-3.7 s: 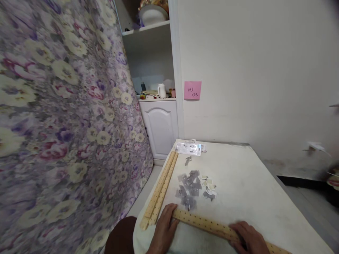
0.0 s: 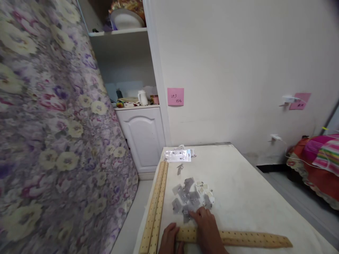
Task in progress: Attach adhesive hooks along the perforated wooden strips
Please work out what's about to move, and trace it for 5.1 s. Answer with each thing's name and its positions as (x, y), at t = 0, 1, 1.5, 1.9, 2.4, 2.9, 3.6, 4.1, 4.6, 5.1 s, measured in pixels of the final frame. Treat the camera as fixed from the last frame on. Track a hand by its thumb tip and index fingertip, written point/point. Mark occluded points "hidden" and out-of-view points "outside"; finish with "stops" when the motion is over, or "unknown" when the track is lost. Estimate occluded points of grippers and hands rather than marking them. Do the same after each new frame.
white adhesive hook: (211, 198) (210, 193) (215, 193) (193, 236) (188, 253) (192, 246) (188, 248) (189, 252) (188, 249) (186, 252)
right hand: (201, 227)/(189, 215) (213, 193)/(214, 197) (220, 194)/(219, 199) (202, 241)/(201, 245) outside (196, 241)/(199, 247) (192, 241)/(191, 242) (195, 253)/(191, 248) (194, 248)/(194, 251) (191, 250)/(191, 251)

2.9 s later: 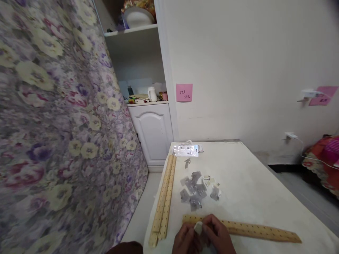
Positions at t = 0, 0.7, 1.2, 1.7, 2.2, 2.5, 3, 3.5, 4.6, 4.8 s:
white adhesive hook: (198, 228) (195, 229) (196, 232) (195, 230) (193, 232) (193, 234) (190, 225) (187, 221) stops
left hand: (193, 227)/(197, 234) (193, 227)/(194, 237) (193, 230)/(194, 235) (193, 228)/(196, 233) (192, 229)/(193, 238) (194, 231)/(192, 239) (193, 228)/(189, 231) (188, 222)/(183, 225) (185, 222)/(181, 224) (185, 224)/(181, 224)
right hand: (202, 224)/(205, 230) (199, 224)/(197, 226) (201, 235)/(197, 230) (200, 230)/(200, 233) (198, 231)/(197, 232) (196, 232)/(195, 230) (194, 224)/(193, 224) (192, 217)/(190, 220) stops

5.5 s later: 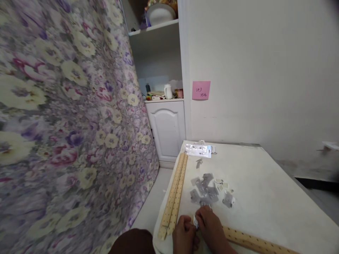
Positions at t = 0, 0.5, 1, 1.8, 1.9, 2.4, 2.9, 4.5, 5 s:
right hand: (201, 216)/(198, 220) (201, 216)/(197, 219) (200, 218)/(197, 218) (205, 215)/(197, 212) (205, 223)/(196, 215) (209, 235)/(193, 219) (212, 236)/(196, 215) (240, 198)/(233, 196) (234, 203)/(233, 207)

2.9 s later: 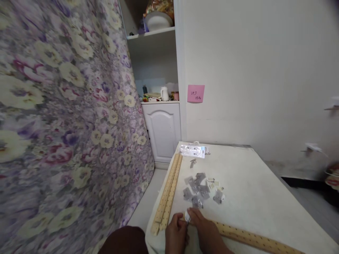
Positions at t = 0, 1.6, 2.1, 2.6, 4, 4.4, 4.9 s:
white adhesive hook: hidden (222, 193) (218, 193) (216, 206) (205, 223) stops
right hand: (202, 231)/(187, 212) (228, 195)/(223, 193) (224, 200)/(222, 204) (225, 216)/(224, 218) (208, 233)/(208, 238) (208, 231)/(207, 236) (207, 229)/(205, 236)

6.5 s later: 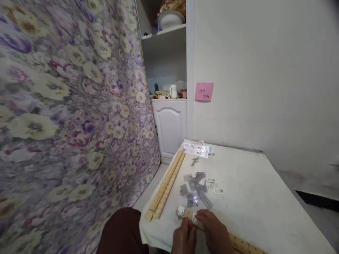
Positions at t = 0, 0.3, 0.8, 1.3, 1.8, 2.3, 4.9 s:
white adhesive hook: (195, 219) (195, 219) (194, 218) (194, 218) (195, 218) (194, 219) (190, 210)
right hand: (204, 225)/(196, 217) (204, 226)/(195, 218) (204, 227)/(194, 219) (204, 227)/(195, 220) (204, 227)/(195, 220) (205, 229)/(192, 220) (225, 190)/(222, 188)

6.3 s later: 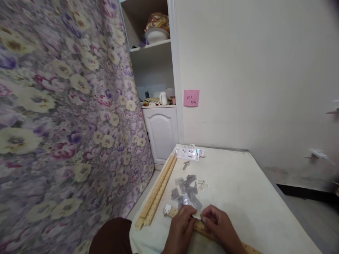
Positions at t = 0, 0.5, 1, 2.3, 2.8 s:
white adhesive hook: (197, 216) (196, 219) (194, 223) (194, 232) (198, 234)
left hand: (194, 218)/(199, 214) (196, 222)/(198, 219) (196, 219)/(197, 222) (201, 236)/(200, 235) (201, 236)/(200, 235)
right hand: (202, 218)/(203, 220) (200, 219)/(199, 216) (201, 216)/(200, 218) (199, 238)/(196, 232) (203, 226)/(201, 226)

